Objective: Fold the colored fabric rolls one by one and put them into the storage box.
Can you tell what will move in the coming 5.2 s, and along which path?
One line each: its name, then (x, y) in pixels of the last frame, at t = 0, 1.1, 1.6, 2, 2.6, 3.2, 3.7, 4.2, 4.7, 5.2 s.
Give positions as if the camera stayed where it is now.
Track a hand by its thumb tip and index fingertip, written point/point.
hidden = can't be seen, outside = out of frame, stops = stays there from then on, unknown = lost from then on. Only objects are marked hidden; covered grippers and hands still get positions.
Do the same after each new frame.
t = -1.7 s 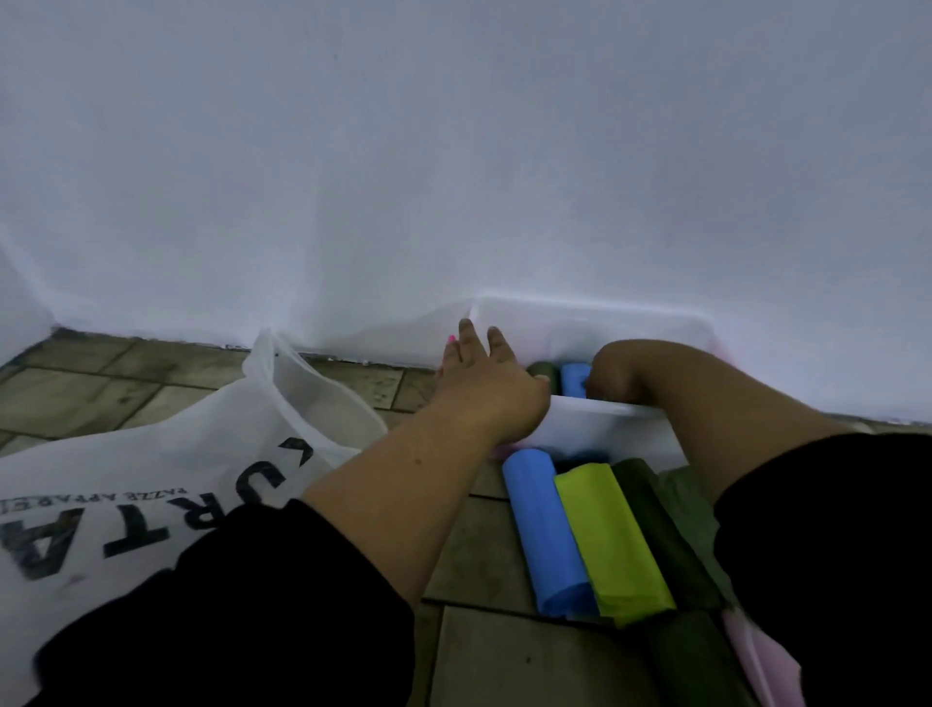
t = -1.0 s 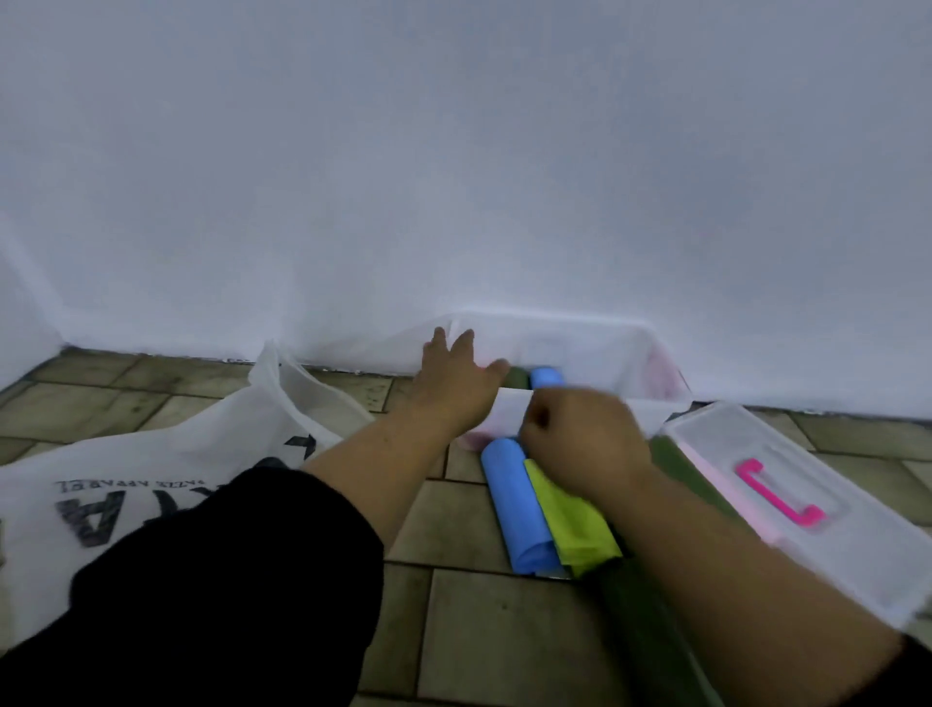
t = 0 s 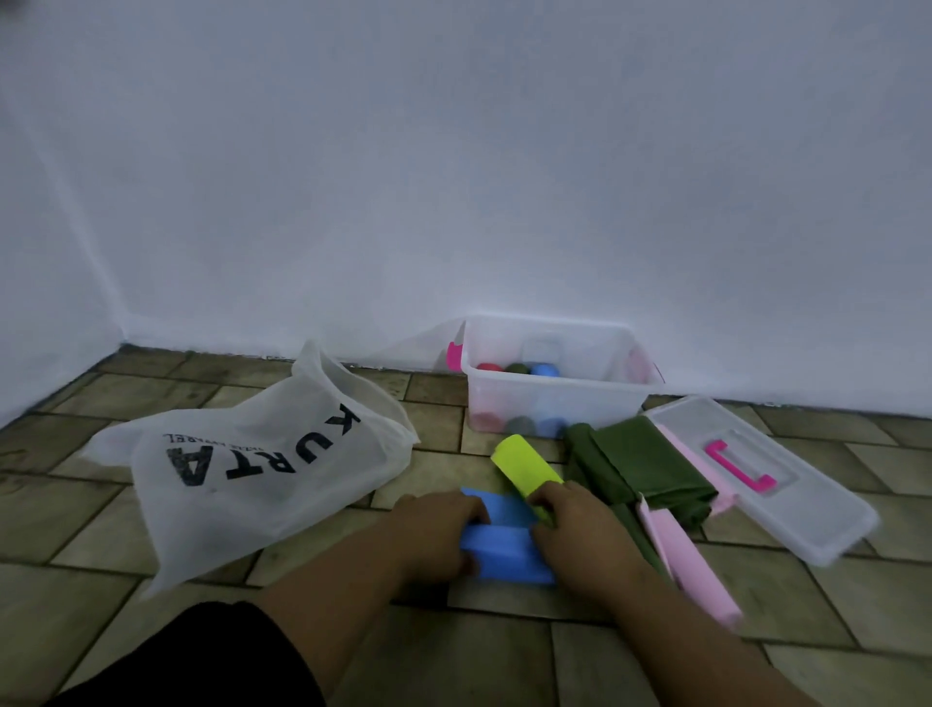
blue fabric roll: (505, 545) (460, 565) (470, 571) (470, 566) (473, 540) (490, 547) (598, 336) (567, 377) stops
lime yellow fabric roll: (529, 472) (529, 472) (529, 472) (529, 472) (529, 472) (529, 472) (529, 472) (529, 472) (529, 472) (508, 481)
left hand: (478, 560)/(488, 517) (460, 524)/(456, 506) (461, 541)/(453, 506) (479, 547)/(479, 508) (457, 502)/(423, 477) (496, 494)/(477, 456) (521, 357)/(475, 326) (519, 362)/(482, 331) (522, 360)/(484, 331) (510, 458)/(506, 472)
right hand: (535, 520)/(527, 490) (455, 615)/(451, 540) (498, 592)/(481, 550) (490, 556)/(483, 532) (491, 547)/(495, 519) (492, 535)/(497, 529) (599, 333)/(604, 332) (576, 390)/(580, 389) (562, 383)/(557, 384) (511, 473)/(515, 465)

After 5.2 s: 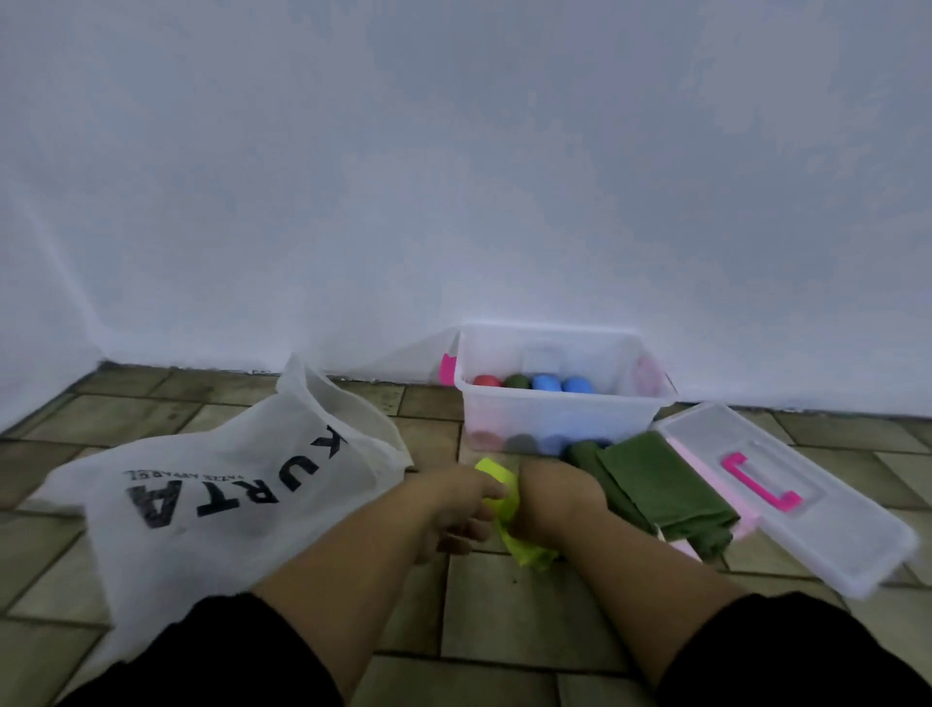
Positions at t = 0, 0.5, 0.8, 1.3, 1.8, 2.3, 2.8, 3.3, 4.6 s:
lime yellow fabric roll: (507, 510) (506, 507) (550, 418) (597, 374) (592, 387) (589, 389) (606, 390) stops
dark green fabric roll: (645, 590) (645, 590) (645, 590) (645, 590) (645, 590) (645, 590) (645, 590) (565, 613) (502, 602)
left hand: (509, 486)/(505, 500) (498, 438)/(508, 455) (533, 349)/(516, 353) (531, 375)/(499, 340) (528, 374)/(499, 342) (528, 374)/(499, 347) (528, 371)/(498, 353) (516, 551)/(506, 517) (511, 542)/(481, 516)
right hand: (511, 497)/(516, 486) (490, 511)/(510, 489) (555, 432)/(554, 408) (600, 381)/(609, 379) (609, 388)/(617, 390) (603, 390)/(610, 390) (596, 466)/(597, 460) (563, 620)/(571, 585) (492, 632)/(528, 624)

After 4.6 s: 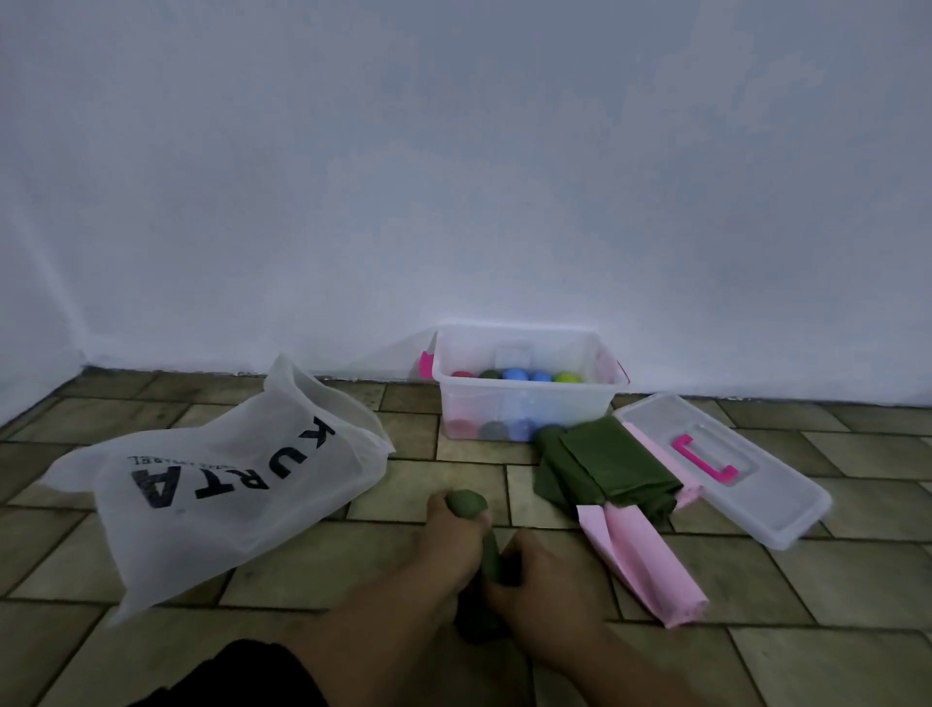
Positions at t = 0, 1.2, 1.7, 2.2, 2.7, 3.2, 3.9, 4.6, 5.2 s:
dark green fabric roll: (478, 561) (463, 364) stops
pink fabric roll: (645, 563) (645, 563) (645, 563) (631, 555) (518, 538) (457, 561) (470, 581) (469, 564) (473, 569)
left hand: (485, 509)/(458, 491) (481, 370)/(429, 340) (483, 359)/(425, 338) (464, 582)/(449, 508) (501, 520)/(493, 561) (444, 446)/(447, 435) (462, 537)/(461, 536) (470, 532)/(437, 516) (475, 517)/(451, 478)
right hand: (469, 582)/(500, 575) (470, 370)/(474, 374) (481, 352)/(478, 344) (627, 578)/(647, 524) (517, 541)/(524, 545) (484, 584)/(467, 545) (493, 602)/(485, 562) (489, 590)/(480, 546) (469, 558)/(475, 560)

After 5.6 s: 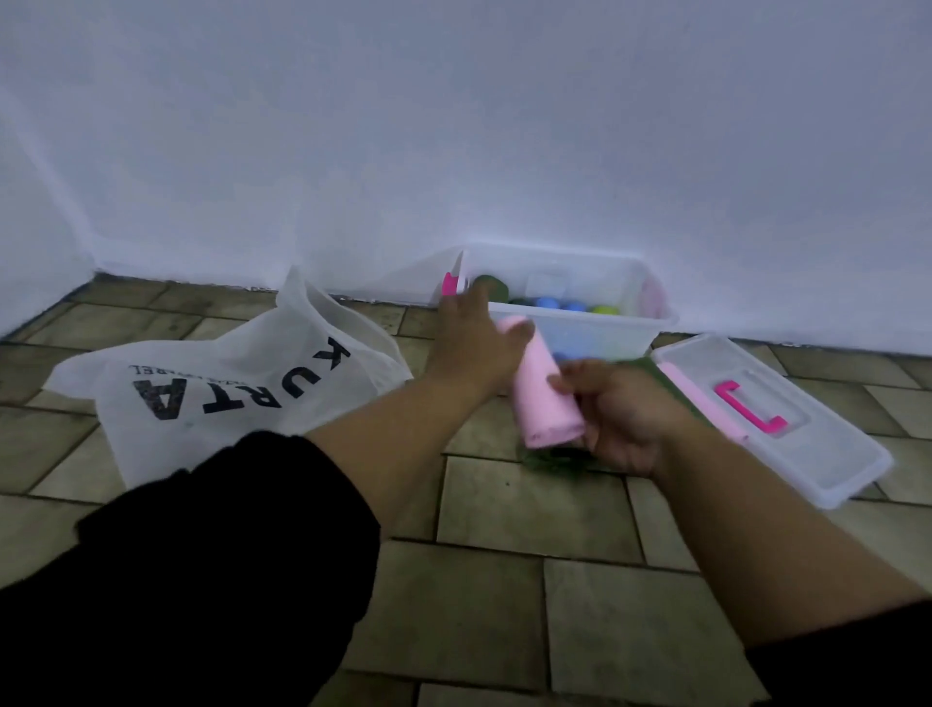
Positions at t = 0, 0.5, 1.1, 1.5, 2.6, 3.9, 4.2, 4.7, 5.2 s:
pink fabric roll: (540, 385) (546, 288) (518, 289) stops
dark green fabric roll: (561, 458) (561, 458) (561, 458) (561, 458) (531, 478) (501, 443) (510, 441) (490, 464) (497, 465)
left hand: (524, 320)/(489, 279) (513, 297)/(459, 264) (514, 291)/(458, 264) (514, 329)/(473, 284) (511, 508)/(522, 453) (473, 443)/(451, 436) (498, 430)/(498, 414) (498, 455)/(505, 433) (485, 463)/(500, 416)
right hand: (544, 384)/(523, 373) (546, 292)/(544, 283) (515, 303)/(536, 306) (570, 343)/(580, 345) (566, 467)/(566, 447) (509, 518)/(529, 452) (550, 501)/(534, 444) (456, 546)/(504, 426) (478, 562)/(518, 473)

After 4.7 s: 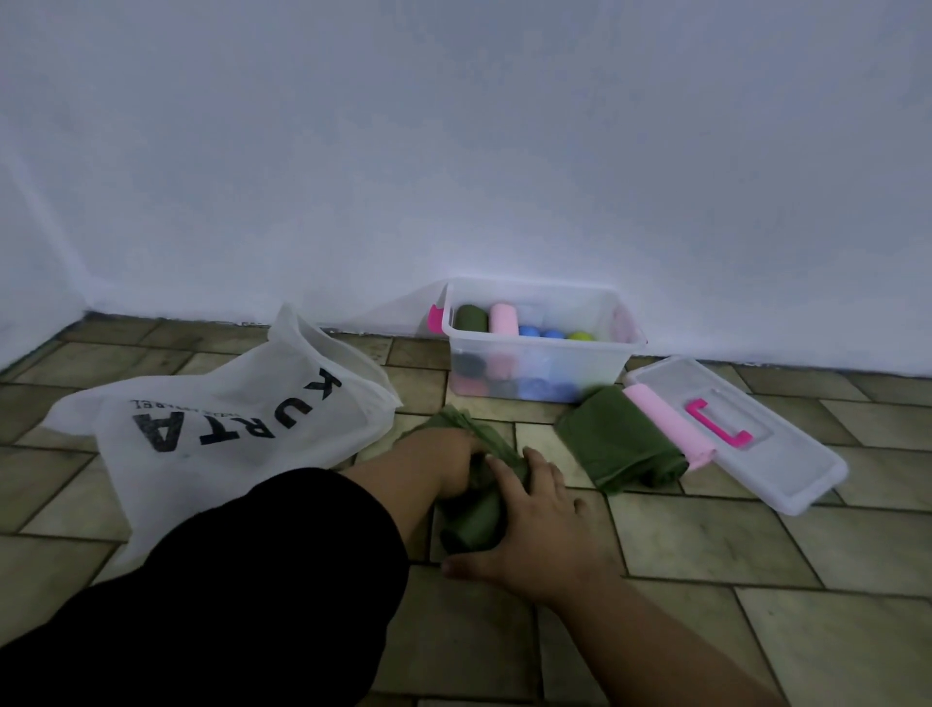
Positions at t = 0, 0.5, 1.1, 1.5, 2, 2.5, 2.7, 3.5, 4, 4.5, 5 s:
dark green fabric roll: (478, 488) (484, 489) (486, 487) (489, 494) (487, 516) (483, 510) (486, 511) (495, 502) (491, 501) (498, 488) (494, 471)
left hand: (485, 477)/(491, 456) (473, 486)/(486, 440) (475, 483)/(487, 438) (469, 486)/(486, 442) (496, 474)/(500, 434) (497, 571)/(515, 524) (492, 571)/(512, 529) (496, 528)/(495, 504) (489, 510)/(486, 481) (494, 501)/(492, 466) (475, 465)/(479, 444)
right hand: (448, 565)/(490, 449) (469, 580)/(505, 494) (485, 556)/(510, 467) (482, 585)/(518, 526) (496, 504)/(506, 471) (499, 495)/(477, 477) (499, 500)/(476, 480) (524, 568)/(518, 519) (527, 518)/(530, 501) (520, 512)/(516, 473) (505, 480)/(503, 435)

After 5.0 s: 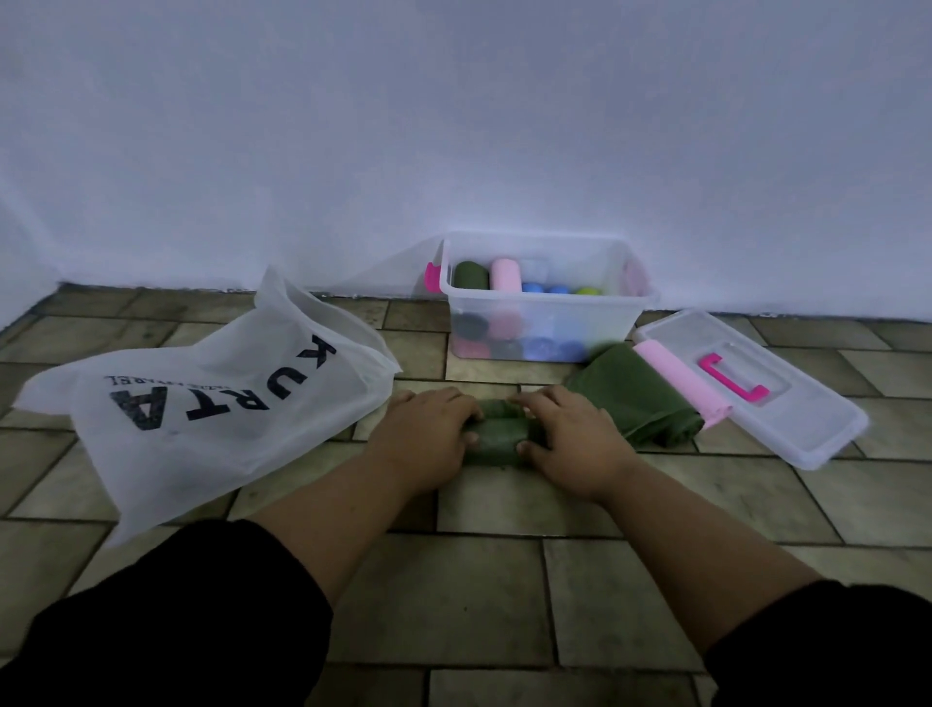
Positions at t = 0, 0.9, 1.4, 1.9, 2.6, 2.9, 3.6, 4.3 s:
dark green fabric roll: (501, 436) (516, 412) (561, 250) (525, 268) (533, 273) stops
dark green fabric roll: (638, 395) (638, 395) (638, 395) (638, 395) (602, 407) (562, 407) (509, 473) (488, 465)
left hand: (481, 430)/(484, 409) (525, 369)/(497, 329) (514, 284)/(486, 282) (512, 285)/(488, 275) (527, 322)/(518, 295) (543, 385)/(561, 422) (518, 445)/(527, 418) (493, 434)/(506, 426)
right hand: (513, 445)/(510, 398) (513, 408)/(508, 400) (558, 242)/(581, 243) (522, 284)/(548, 296) (606, 379)/(624, 364) (562, 391)/(576, 356) (536, 458)/(518, 424) (471, 476)/(513, 426)

